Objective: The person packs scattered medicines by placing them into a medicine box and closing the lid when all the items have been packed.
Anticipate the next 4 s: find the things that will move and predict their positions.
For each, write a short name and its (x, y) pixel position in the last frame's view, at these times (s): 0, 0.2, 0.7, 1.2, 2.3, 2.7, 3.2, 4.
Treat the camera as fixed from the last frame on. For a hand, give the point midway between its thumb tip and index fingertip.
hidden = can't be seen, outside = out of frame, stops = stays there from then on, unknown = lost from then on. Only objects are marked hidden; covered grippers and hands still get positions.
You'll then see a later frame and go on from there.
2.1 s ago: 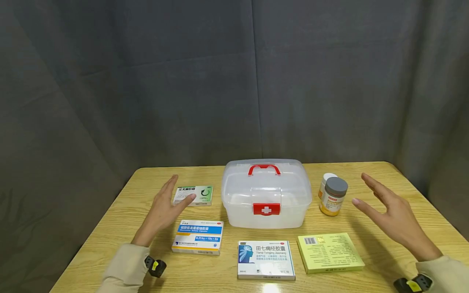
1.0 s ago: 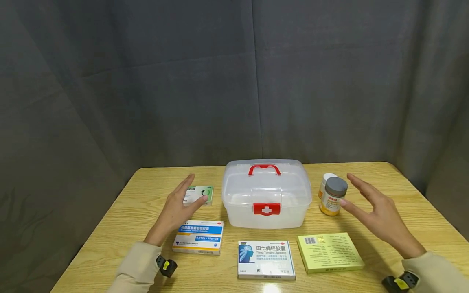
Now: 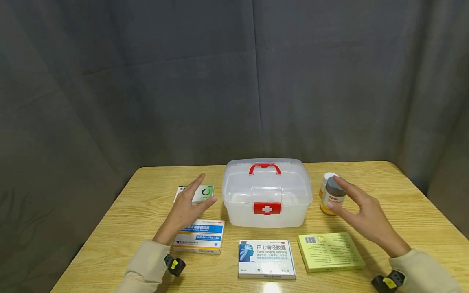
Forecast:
right hand: (327, 188) (325, 189) (320, 190) (316, 189) (307, 191) stops

